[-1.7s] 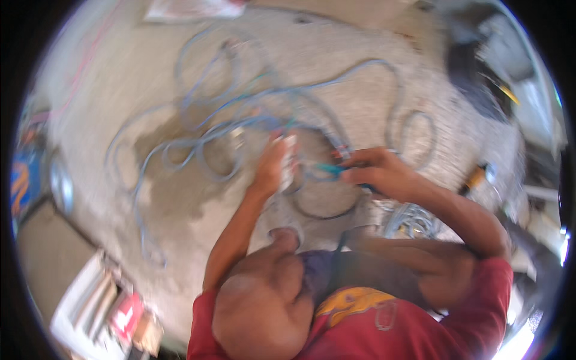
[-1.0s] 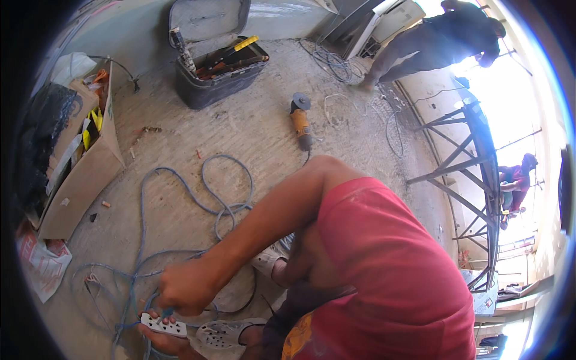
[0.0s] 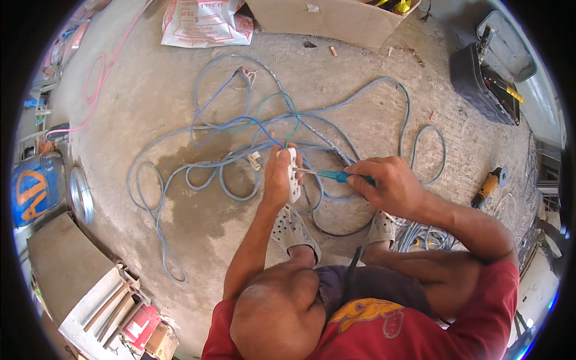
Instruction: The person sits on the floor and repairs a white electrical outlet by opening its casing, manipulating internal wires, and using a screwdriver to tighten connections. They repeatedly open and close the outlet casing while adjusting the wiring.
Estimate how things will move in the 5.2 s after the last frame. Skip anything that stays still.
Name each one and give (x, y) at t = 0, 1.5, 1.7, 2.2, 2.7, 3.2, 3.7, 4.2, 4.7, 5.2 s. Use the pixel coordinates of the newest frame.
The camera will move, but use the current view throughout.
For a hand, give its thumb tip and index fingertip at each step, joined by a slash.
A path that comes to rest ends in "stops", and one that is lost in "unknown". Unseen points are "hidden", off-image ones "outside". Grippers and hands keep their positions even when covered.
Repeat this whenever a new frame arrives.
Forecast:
white electrical outlet: (293, 175) (287, 162) (275, 165) (294, 163) (316, 150) (369, 201) (360, 229) stops
blue-handled screwdriver: (335, 175) (352, 166) (379, 135) (373, 151) stops
long blue-grey cable with exposed wire ends: (244, 74) (244, 74) (244, 74) (244, 74) (244, 74) (244, 74) (267, 116) (241, 141) (278, 153) (275, 168)
left hand: (284, 150)/(295, 148) (261, 141)/(284, 131) (246, 139)/(273, 128) (267, 136)/(291, 122) (323, 153)/(315, 121) (303, 226)/(305, 206) (265, 119)/(263, 111) (247, 138)/(241, 135) (278, 167)/(279, 161) (289, 161)/(286, 151)
right hand: (356, 182)/(356, 176) (374, 172)/(367, 174) (394, 151)/(390, 138) (345, 176)/(346, 151) (327, 178)/(337, 171) (380, 211)/(376, 191) (389, 149)/(397, 143) (267, 149)/(252, 133) (290, 134)/(288, 140) (309, 146)/(304, 151)

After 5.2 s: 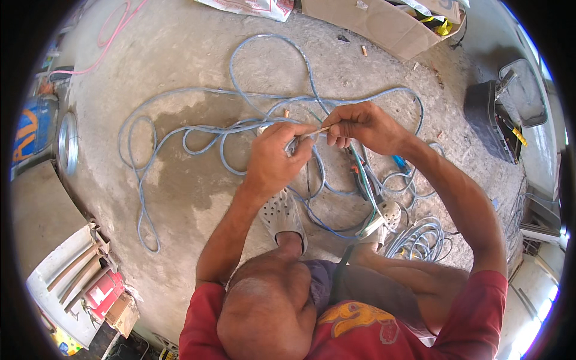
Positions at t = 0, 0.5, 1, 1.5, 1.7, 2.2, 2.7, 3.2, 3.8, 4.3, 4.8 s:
orange and black pliers: (358, 171) (358, 171) (358, 171) (358, 171) (358, 171) (358, 171) (358, 171) (358, 171) (358, 171) (358, 171) (372, 154)
long blue-grey cable with exposed wire ends: (297, 141) (289, 138) (297, 140) (297, 140) (301, 137) (275, 135) (294, 135) (304, 142) (329, 140) (291, 131) (316, 123)
left hand: (310, 140)/(309, 129) (306, 137)/(304, 133) (304, 143)/(305, 140) (308, 150)/(309, 149) (309, 150)/(309, 146) (286, 127)/(296, 135) (302, 135)/(301, 134) (302, 140)/(300, 138) (305, 138)/(306, 146) (234, 116)/(245, 109) (282, 113)/(287, 107)
right hand: (334, 130)/(326, 134) (327, 126)/(322, 142) (327, 140)/(323, 135) (332, 138)/(330, 132) (331, 138)/(326, 131) (333, 118)/(324, 107) (322, 138)/(319, 130) (315, 138)/(318, 142) (338, 138)/(329, 128) (396, 181)/(397, 177) (363, 193)/(364, 167)

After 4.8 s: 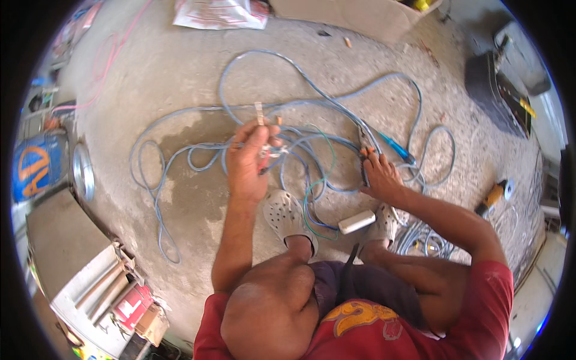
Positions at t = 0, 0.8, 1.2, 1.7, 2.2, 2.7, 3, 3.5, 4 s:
orange and black pliers: (367, 149) (319, 142) (293, 138) (252, 157) (252, 159) (247, 163) (259, 163) (329, 144) (296, 140)
long blue-grey cable with exposed wire ends: (266, 146) (243, 145) (252, 138) (266, 139) (271, 136) (273, 137) (279, 139) (303, 156) (249, 159)
left hand: (259, 129)/(265, 121) (232, 125)/(238, 115) (245, 122)/(252, 114) (263, 123)/(265, 116) (265, 122)/(265, 116) (267, 124)/(266, 117) (272, 128)/(271, 122) (296, 167)/(296, 168) (246, 145)/(257, 134)
right hand: (367, 189)/(366, 163) (389, 161)/(366, 148) (367, 163)/(331, 130) (339, 168)/(317, 142) (337, 168)/(320, 146) (338, 170)/(322, 156) (339, 168)/(325, 155) (388, 121)/(375, 117) (376, 159)/(348, 137)

